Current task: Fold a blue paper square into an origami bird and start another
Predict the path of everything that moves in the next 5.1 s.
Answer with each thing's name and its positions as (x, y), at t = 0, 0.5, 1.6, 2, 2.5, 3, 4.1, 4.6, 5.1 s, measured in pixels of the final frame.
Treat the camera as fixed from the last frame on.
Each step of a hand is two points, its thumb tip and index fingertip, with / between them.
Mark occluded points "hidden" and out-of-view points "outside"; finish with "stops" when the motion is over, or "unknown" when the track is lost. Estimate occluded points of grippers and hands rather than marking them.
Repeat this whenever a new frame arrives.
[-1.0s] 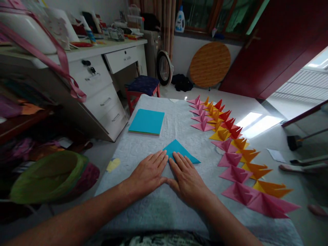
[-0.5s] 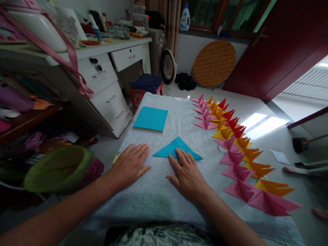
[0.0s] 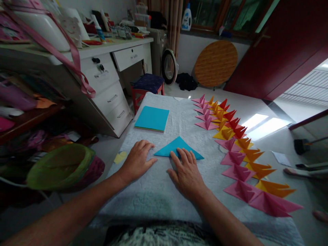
left hand: (155, 158)/(155, 148) (159, 157)/(159, 152) (181, 173)/(182, 153) stops
right hand: (169, 169)/(170, 153) (190, 156)/(190, 150) (192, 155)/(193, 146) (192, 152)/(191, 151) stops

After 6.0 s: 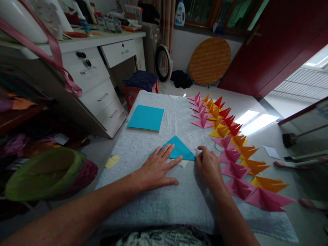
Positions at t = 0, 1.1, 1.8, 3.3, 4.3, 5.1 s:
blue folded paper triangle: (177, 149) (177, 149) (176, 149) (174, 148) (186, 147) (186, 147)
left hand: (179, 185)/(182, 158) (178, 182)/(182, 159) (166, 178)/(171, 157) (153, 165)/(152, 147) (144, 142)/(132, 129) (147, 141)/(136, 128)
right hand: (199, 156)/(197, 149) (183, 181)/(189, 160) (173, 180)/(177, 159) (172, 153)/(176, 141) (180, 132)/(181, 125) (180, 129)/(183, 121)

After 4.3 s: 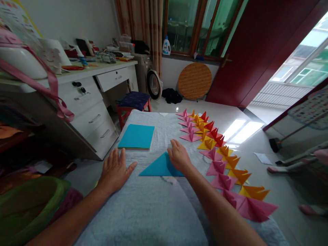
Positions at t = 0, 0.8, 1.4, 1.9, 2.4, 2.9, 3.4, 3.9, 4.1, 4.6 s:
blue folded paper triangle: (165, 167) (165, 167) (165, 167) (182, 161) (183, 161) (184, 161) (185, 161) (182, 162) stops
pale blue tablecloth: (164, 183) (167, 180) (173, 178) (179, 177) (180, 176) (181, 176) (182, 176) (180, 178) stops
left hand: (134, 162)/(122, 150) (137, 160)/(127, 148) (143, 159)/(134, 147) (149, 157)/(140, 145) (152, 156)/(143, 145) (155, 156)/(146, 145) (155, 156)/(146, 145) (156, 157)/(147, 145) stops
right hand: (169, 149)/(169, 142) (170, 145)/(172, 137) (175, 145)/(177, 137) (180, 144)/(181, 136) (181, 144)/(183, 137) (185, 144)/(186, 137) (185, 144)/(186, 137) (179, 144)/(181, 137) stops

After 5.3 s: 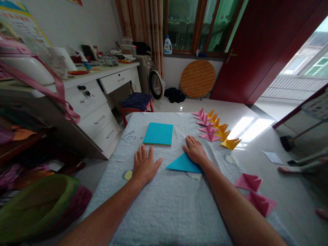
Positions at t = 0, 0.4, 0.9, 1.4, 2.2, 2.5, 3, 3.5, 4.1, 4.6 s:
blue folded paper triangle: (185, 164) (187, 163) (188, 162) (188, 162) (188, 160) (188, 160) (187, 161) (192, 161) stops
left hand: (159, 158)/(150, 147) (162, 158)/(152, 146) (162, 157)/(153, 146) (162, 158)/(154, 147) (162, 157)/(153, 146) (162, 158)/(153, 146) (162, 158)/(153, 147) (166, 158)/(157, 146) (168, 158)/(159, 147) (169, 157)/(160, 146)
right hand: (183, 146)/(185, 138) (186, 144)/(187, 138) (187, 144)/(187, 137) (187, 144)/(188, 137) (187, 143)/(187, 137) (188, 142)/(188, 137) (188, 143)/(188, 138) (191, 143)/(191, 138) stops

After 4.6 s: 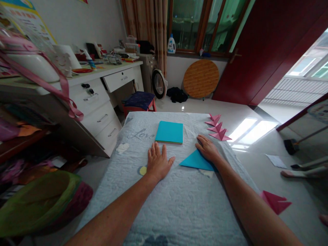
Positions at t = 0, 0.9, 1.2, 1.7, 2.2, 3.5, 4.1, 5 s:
blue folded paper triangle: (197, 161) (199, 159) (185, 165) stops
pale blue tablecloth: (187, 179) (186, 178) (185, 178) (185, 178) (185, 178) (181, 180) (179, 183) (179, 183)
left hand: (173, 156)/(163, 145) (175, 155)/(166, 144) (175, 156)/(166, 144) (172, 157)/(164, 145) (167, 158)/(159, 146) (148, 153)/(140, 144) stops
right hand: (196, 144)/(196, 138) (198, 143)/(197, 137) (198, 143)/(198, 137) (203, 140)/(208, 135) (198, 141)/(202, 137) (188, 143)/(193, 136) (189, 145)/(193, 139) (188, 145)/(192, 139)

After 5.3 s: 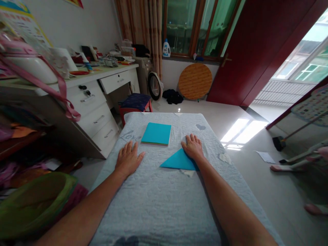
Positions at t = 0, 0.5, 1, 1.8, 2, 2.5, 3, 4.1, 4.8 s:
pale blue tablecloth: (174, 177) (174, 177) (173, 176) (171, 170) (170, 168) (170, 170) (170, 172) stops
left hand: (142, 153)/(136, 144) (137, 159)/(130, 149) (138, 155)/(130, 146) (139, 153)/(132, 144) (139, 152)/(132, 142) (139, 151)/(133, 142) (139, 152)/(131, 143) (168, 163)/(165, 155) (171, 169)/(167, 156)
right hand: (182, 142)/(186, 137) (178, 142)/(182, 136) (181, 142)/(184, 135) (199, 130)/(207, 129) (200, 129)/(209, 129) (200, 130)/(202, 130) (199, 131)/(201, 130) (180, 157)/(180, 147) (180, 157)/(180, 149)

